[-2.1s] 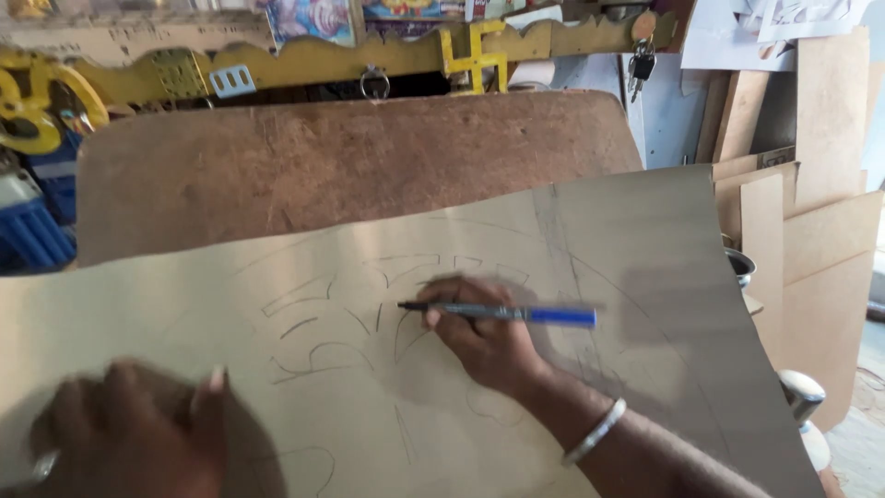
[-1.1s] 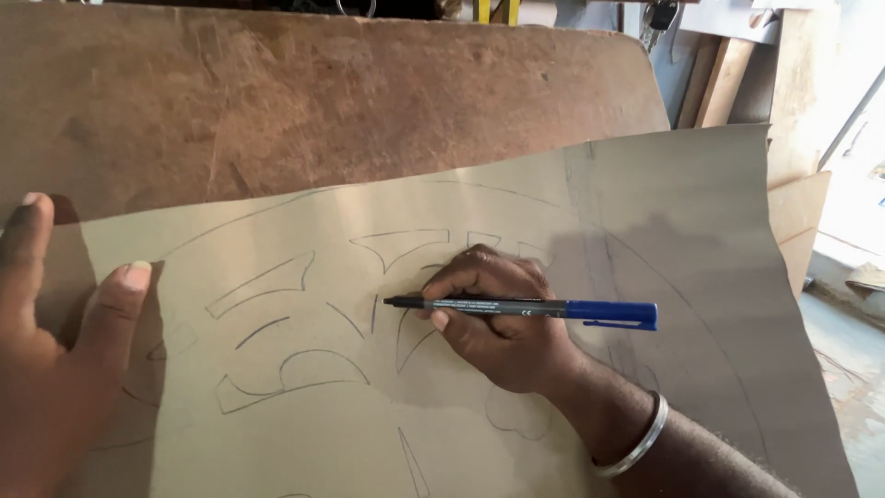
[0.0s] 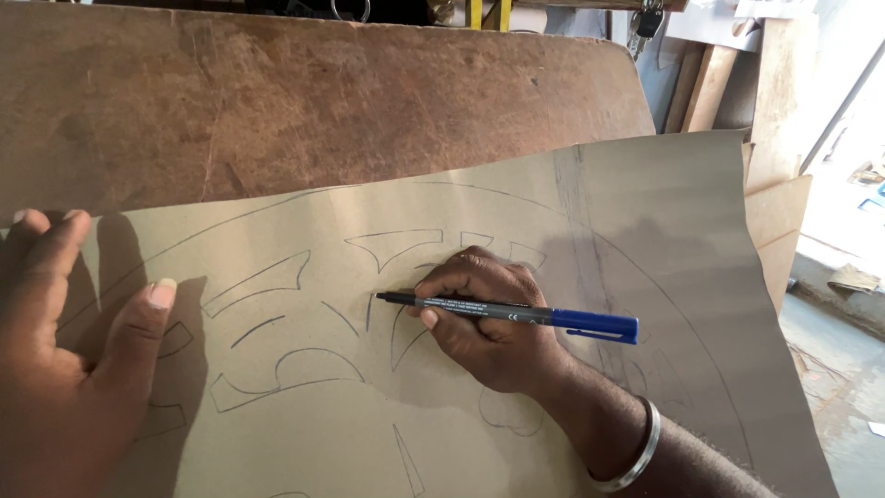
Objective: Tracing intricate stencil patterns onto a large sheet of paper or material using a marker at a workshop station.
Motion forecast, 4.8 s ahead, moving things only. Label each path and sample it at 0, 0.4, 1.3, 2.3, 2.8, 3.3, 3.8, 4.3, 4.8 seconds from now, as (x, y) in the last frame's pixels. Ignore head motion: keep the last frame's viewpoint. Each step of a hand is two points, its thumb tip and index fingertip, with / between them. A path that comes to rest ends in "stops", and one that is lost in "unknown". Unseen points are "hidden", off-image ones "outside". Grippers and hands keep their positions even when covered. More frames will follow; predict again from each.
blue-capped marker pen: (509, 313) (515, 321) (508, 328) (511, 331) (510, 331) (511, 339) (412, 259) (410, 229) (408, 233)
left hand: (162, 291)/(74, 231) (323, 370)/(284, 279) (361, 391)/(341, 306) (362, 399)/(345, 310) (362, 397)/(343, 311) (364, 397)/(344, 310) (339, 366)/(243, 275) (337, 360)/(235, 273) (328, 365)/(232, 273)
right hand: (420, 313)/(427, 297) (426, 319)/(429, 303) (420, 322)/(423, 302) (424, 319)/(427, 299) (424, 318)/(428, 297) (421, 325)/(428, 308) (327, 306)/(316, 280) (331, 287)/(317, 269) (326, 288)/(314, 271)

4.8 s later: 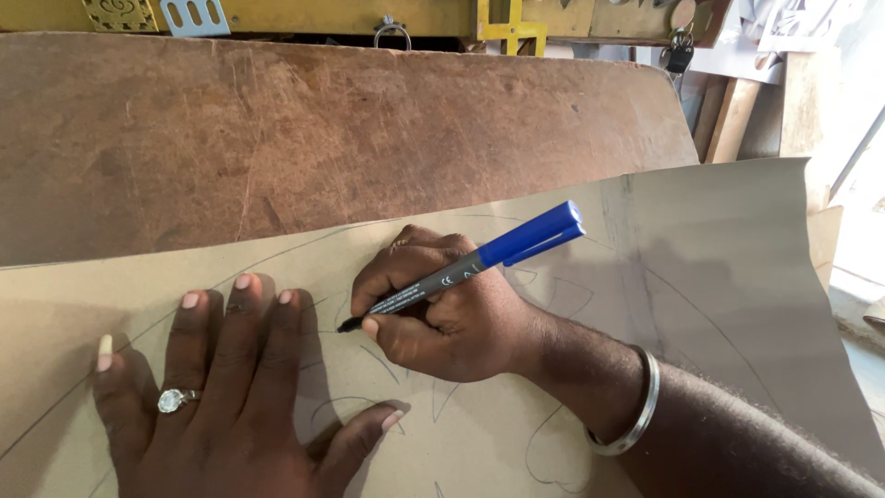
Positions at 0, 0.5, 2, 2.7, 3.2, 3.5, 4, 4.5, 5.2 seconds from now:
blue-capped marker pen: (460, 271) (462, 271) (491, 248) (661, 353) (663, 317) (663, 320) (664, 320) (668, 319) (693, 362)
left hand: (381, 414)/(280, 311) (378, 410)/(278, 315) (378, 407)/(272, 310) (381, 413)/(312, 310) (373, 420)/(304, 312) (372, 418)/(301, 316) (373, 420)/(303, 315) stops
right hand: (376, 328)/(364, 310) (382, 329)/(366, 313) (396, 318)/(388, 304) (558, 322)/(556, 311) (551, 319)/(555, 311) (550, 320)/(556, 315) (558, 323)/(559, 315) (559, 323)/(562, 317) (579, 338)/(579, 329)

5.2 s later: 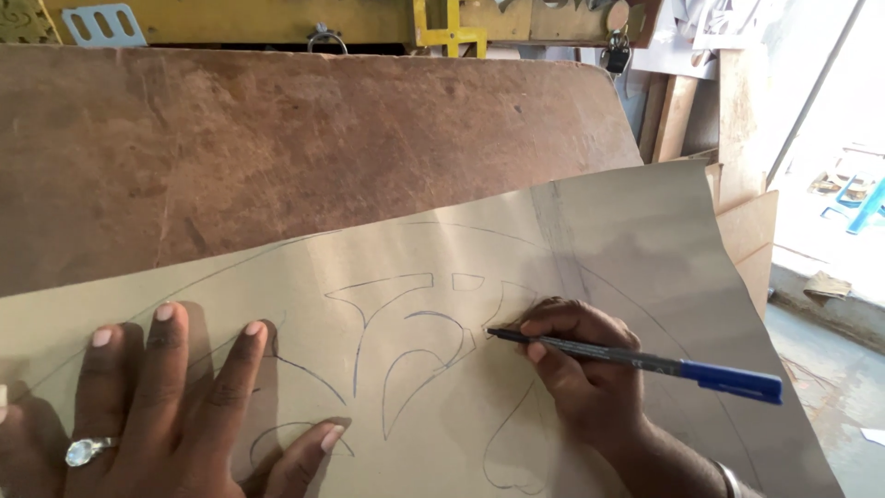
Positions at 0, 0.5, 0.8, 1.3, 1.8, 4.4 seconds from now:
blue-capped marker pen: (633, 360) (594, 286) (554, 253) (544, 235) (545, 231) (539, 213)
left hand: (319, 448)/(245, 349) (316, 446)/(242, 354) (315, 442)/(239, 345) (274, 404)/(230, 332) (272, 413)/(225, 330) (275, 429)/(223, 339)
right hand: (528, 344)/(527, 335) (499, 315)/(494, 301) (466, 289)/(455, 274) (464, 292)/(451, 280) (463, 291)/(454, 282) (459, 276)/(449, 271)

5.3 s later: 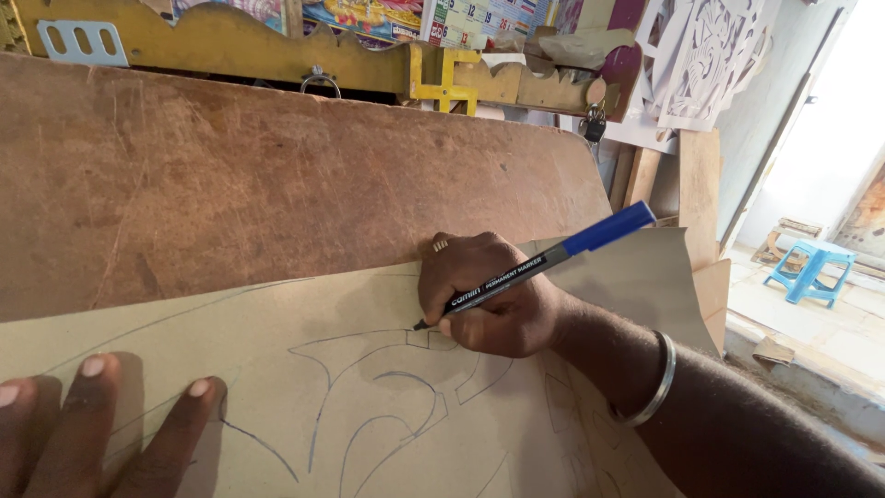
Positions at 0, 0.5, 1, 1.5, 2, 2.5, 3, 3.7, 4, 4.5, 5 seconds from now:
blue-capped marker pen: (534, 266) (544, 257) (547, 256) (584, 304) (619, 460) (552, 496) outside (796, 497) (781, 492) (627, 492) outside
large brown paper sheet with stencil pattern: (394, 401) (394, 401) (394, 401) (394, 401) (394, 401) (394, 401) (394, 401) (427, 440) (427, 422) (425, 407) (425, 407)
right hand: (451, 326)/(441, 320) (462, 322)/(455, 321) (460, 324)/(465, 321) (493, 342)/(482, 339) (505, 451)/(507, 434) (506, 449)/(501, 442) (690, 459)/(725, 428) (758, 441)/(772, 445) (762, 447)/(781, 439) outside/(494, 479) outside/(501, 495)

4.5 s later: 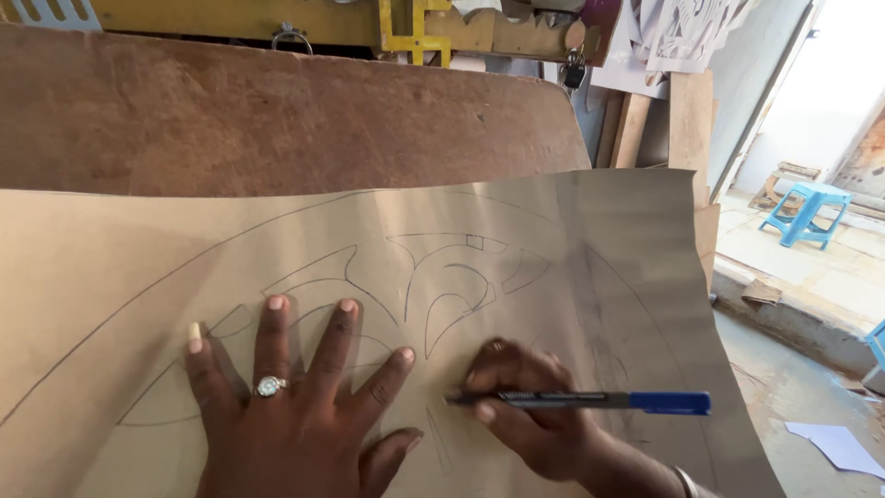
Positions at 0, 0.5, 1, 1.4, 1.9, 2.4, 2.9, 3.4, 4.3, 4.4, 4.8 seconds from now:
blue-capped marker pen: (581, 400) (555, 407) (558, 411) (557, 413) (558, 415) (556, 416) (554, 411) (550, 409) stops
left hand: (413, 440)/(396, 354) (403, 450)/(386, 368) (405, 450)/(386, 365) (405, 453)/(388, 368) (406, 460)/(388, 370) (404, 462)/(389, 370) (404, 459)/(389, 368) (405, 457)/(392, 364) (402, 449)/(386, 363) stops
right hand: (479, 411)/(468, 396) (475, 416)/(472, 406) (470, 417)/(473, 409) (471, 419)/(472, 411) (469, 418)/(471, 411) (466, 415)/(470, 404) (463, 403)/(467, 388) (465, 392)/(464, 377) (462, 396)/(462, 380) (460, 398)/(461, 384) (460, 406)/(465, 398)

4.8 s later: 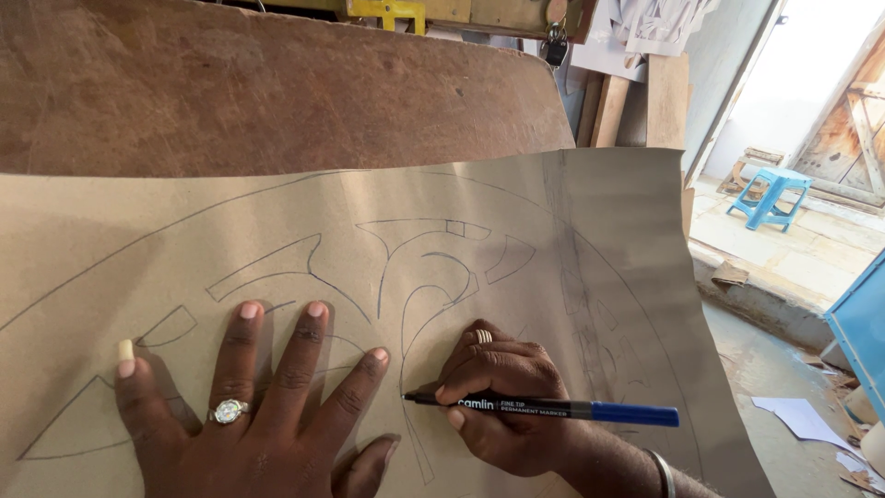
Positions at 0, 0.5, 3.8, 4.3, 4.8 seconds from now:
blue-capped marker pen: (542, 407) (547, 407) hidden hidden (479, 389)
left hand: (388, 460)/(370, 361) (389, 456)/(369, 366) (418, 431)/(398, 347) (417, 445)/(392, 358) (346, 387)/(331, 336)

